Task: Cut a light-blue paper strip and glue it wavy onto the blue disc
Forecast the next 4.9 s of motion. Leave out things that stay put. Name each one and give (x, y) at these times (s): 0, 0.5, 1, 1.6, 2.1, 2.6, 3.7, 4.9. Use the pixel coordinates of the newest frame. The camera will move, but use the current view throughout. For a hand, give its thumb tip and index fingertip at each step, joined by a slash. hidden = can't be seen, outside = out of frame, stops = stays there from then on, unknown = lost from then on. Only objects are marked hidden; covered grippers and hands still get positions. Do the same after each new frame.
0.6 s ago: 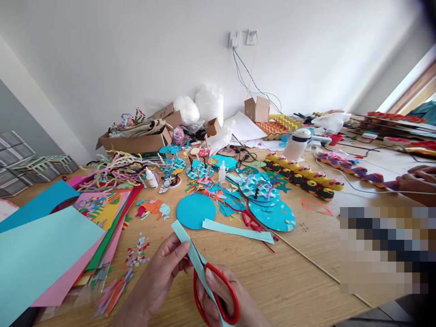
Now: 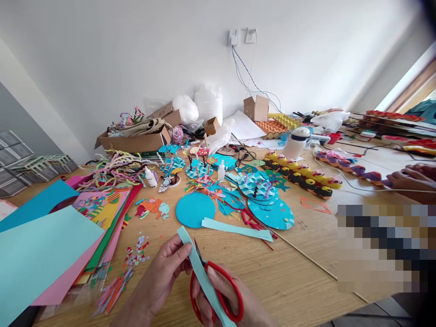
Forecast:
red-handled scissors: (212, 283) (211, 282) (210, 283) (212, 283) (212, 283) (214, 283) (215, 284) (285, 262)
light-blue paper strip: (202, 276) (201, 274) (200, 274) (201, 281) (200, 281) (202, 286) (195, 284) (196, 275)
left hand: (195, 244)/(195, 253) (194, 246)/(195, 252) (189, 239)/(189, 248) (194, 245)/(194, 253) (194, 244)/(195, 251) (198, 251)/(198, 258) (200, 254)/(200, 262) (177, 242)/(177, 243)
right hand: (209, 266)/(194, 297) (209, 265)/(194, 294) (208, 268)/(196, 300) (208, 266)/(199, 303) (206, 270)/(205, 293) (210, 272)/(207, 295) (213, 271)/(200, 298) (279, 257)/(284, 269)

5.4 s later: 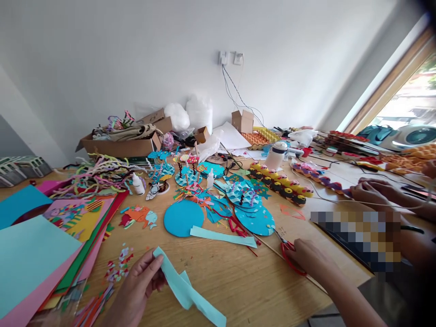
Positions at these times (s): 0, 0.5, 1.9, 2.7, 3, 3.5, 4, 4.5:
light-blue paper strip: (184, 289) (171, 289) hidden hidden hidden hidden hidden hidden
bunch of light-blue paper strips: (223, 237) (213, 234) (185, 263) (200, 263) (197, 263) (201, 258) (201, 253) (205, 256)
left hand: (168, 257)/(164, 266) (159, 262)/(162, 272) (174, 243)/(175, 240) (186, 260)/(183, 262) (181, 266)/(177, 268) (177, 268)/(178, 268) (178, 262)/(177, 265) (178, 268)/(181, 274)
right hand: (290, 247)/(297, 261) (236, 242)/(229, 237) (193, 279)/(182, 284) (231, 274)/(231, 284) (228, 272)/(222, 277) (231, 266)/(223, 268) (234, 261)/(227, 260) (233, 261)/(228, 261)

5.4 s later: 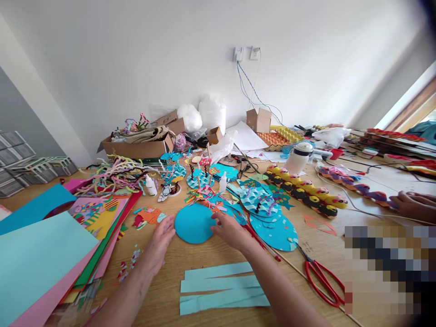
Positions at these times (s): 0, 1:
blue disc: (195, 223) (188, 243)
left hand: (178, 227)/(176, 216) (169, 251)/(170, 241)
right hand: (213, 228)/(210, 219) (212, 242)/(208, 237)

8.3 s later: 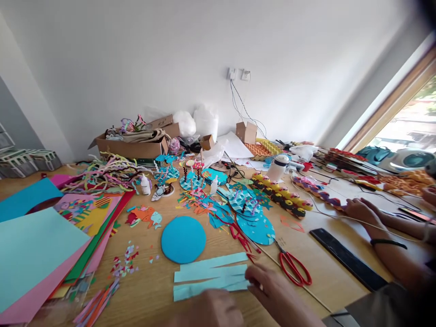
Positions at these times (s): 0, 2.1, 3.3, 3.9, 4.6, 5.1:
light-blue paper strip: hidden hidden (210, 250) (194, 241) (188, 221) (185, 229)
right hand: (253, 287)/(246, 288) (237, 212)/(234, 212) (225, 245)/(224, 254) (211, 237)/(210, 246) (212, 227)/(215, 238) (202, 231)/(203, 245)

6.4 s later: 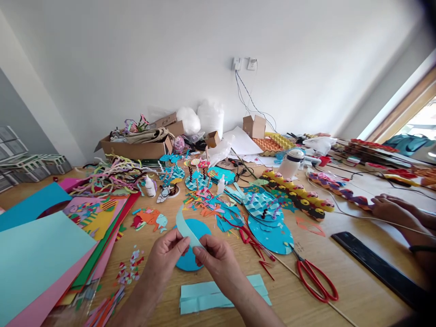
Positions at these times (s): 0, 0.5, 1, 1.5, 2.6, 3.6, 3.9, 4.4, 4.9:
light-blue paper strip: (189, 235) (177, 222) (184, 236) (180, 234) (183, 249) (165, 238) (178, 242) (185, 243) (191, 239)
left hand: (192, 237)/(189, 248) (171, 221)/(173, 224) (189, 243)/(188, 249) (183, 238)/(176, 251) (170, 233)/(168, 236) (151, 227)/(148, 228) (173, 233)/(170, 237) (167, 234)/(164, 225) (168, 247)/(170, 237)
right hand: (192, 247)/(199, 260) (195, 250)/(202, 264) (187, 251)/(198, 259) (185, 254)/(197, 261) (199, 263)/(199, 261) (218, 267)/(220, 272) (200, 266)/(197, 237) (223, 252)/(208, 239) (226, 254)/(215, 249)

